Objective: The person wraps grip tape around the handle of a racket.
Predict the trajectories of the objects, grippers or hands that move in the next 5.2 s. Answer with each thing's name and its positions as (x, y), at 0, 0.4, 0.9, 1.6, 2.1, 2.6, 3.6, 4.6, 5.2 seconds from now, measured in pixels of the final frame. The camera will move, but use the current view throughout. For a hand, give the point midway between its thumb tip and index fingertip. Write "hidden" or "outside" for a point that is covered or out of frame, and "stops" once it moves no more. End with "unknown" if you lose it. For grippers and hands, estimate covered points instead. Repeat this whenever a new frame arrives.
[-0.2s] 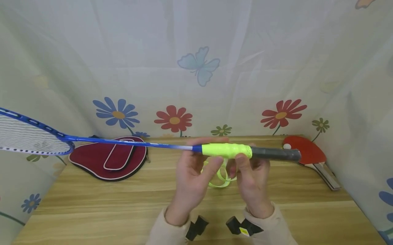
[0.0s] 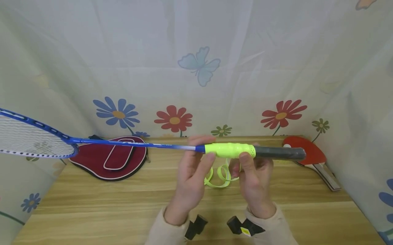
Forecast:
blue badminton racket: (158, 146) (158, 145) (149, 148) (141, 148) (140, 148) (141, 148) (141, 153) (141, 148) (145, 150)
neon yellow grip tape: (233, 152) (233, 152) (224, 153) (219, 150) (218, 151) (219, 155) (220, 152) (218, 153) (223, 149)
left hand: (211, 145) (210, 145) (209, 144) (201, 143) (199, 142) (201, 144) (206, 144) (205, 144) (209, 144)
right hand: (236, 154) (236, 155) (227, 156) (220, 157) (220, 158) (220, 153) (222, 159) (221, 150) (226, 151)

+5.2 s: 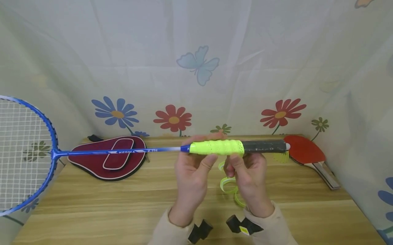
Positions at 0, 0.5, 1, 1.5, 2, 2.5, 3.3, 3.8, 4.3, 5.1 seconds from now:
blue badminton racket: (144, 150) (143, 150) (139, 151) (139, 152) (143, 157) (143, 157) (138, 153) (136, 152) (138, 146) (139, 146)
left hand: (208, 143) (207, 143) (204, 143) (202, 149) (206, 152) (208, 145) (203, 144) (199, 143) (201, 143) (202, 142)

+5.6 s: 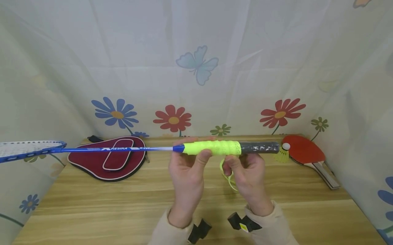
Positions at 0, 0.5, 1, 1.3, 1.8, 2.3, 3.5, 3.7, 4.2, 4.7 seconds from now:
right hand: (222, 151) (221, 151) (221, 155) (220, 156) (221, 155) (222, 157) (226, 153) (226, 154) (226, 147) (232, 154)

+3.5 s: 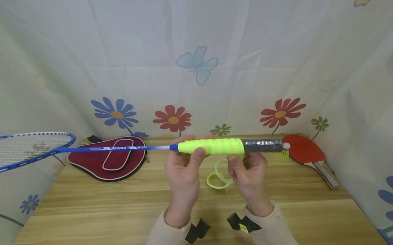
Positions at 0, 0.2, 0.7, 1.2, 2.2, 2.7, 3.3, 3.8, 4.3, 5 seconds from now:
blue badminton racket: (135, 148) (134, 146) (133, 146) (141, 146) (136, 146) (131, 143) (127, 147) (124, 155) (123, 173) (127, 163)
neon yellow grip tape: (217, 148) (217, 148) (215, 148) (225, 149) (221, 150) (216, 150) (214, 150) (211, 154) (210, 159) (214, 154)
left hand: (195, 141) (194, 141) (193, 142) (204, 143) (204, 143) (202, 144) (201, 144) (197, 148) (199, 147) (205, 148)
right hand: (226, 153) (225, 154) (225, 147) (232, 155) (229, 160) (225, 159) (224, 159) (220, 160) (218, 163) (223, 158)

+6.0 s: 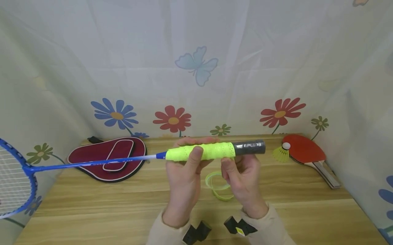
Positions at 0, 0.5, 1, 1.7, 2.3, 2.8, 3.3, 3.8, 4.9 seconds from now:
blue badminton racket: (119, 161) (123, 158) (126, 155) (124, 154) (125, 153) (130, 145) (125, 156) (121, 156) (117, 178)
neon yellow grip tape: (208, 152) (210, 148) (213, 149) (212, 150) (211, 149) (215, 149) (215, 152) (212, 152) (209, 161)
left hand: (197, 143) (203, 142) (205, 143) (205, 144) (202, 144) (206, 143) (206, 149) (202, 149) (196, 157)
right hand: (220, 152) (222, 151) (223, 154) (225, 155) (222, 148) (227, 155) (227, 157) (224, 158) (222, 163)

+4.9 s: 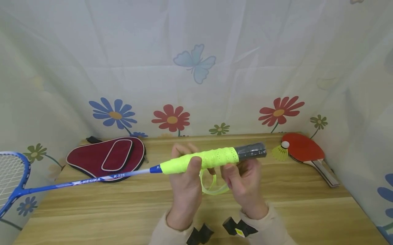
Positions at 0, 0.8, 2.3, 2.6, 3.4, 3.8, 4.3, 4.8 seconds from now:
blue badminton racket: (114, 176) (119, 153) (112, 159) (118, 147) (119, 146) (118, 149) (117, 160) (116, 161)
neon yellow grip tape: (207, 159) (208, 153) (207, 150) (206, 151) (209, 146) stops
left hand: (194, 154) (199, 144) (200, 143) (198, 143) (200, 141) (202, 142) (202, 148) (197, 146)
right hand: (220, 161) (222, 158) (222, 145) (221, 150) (223, 143) stops

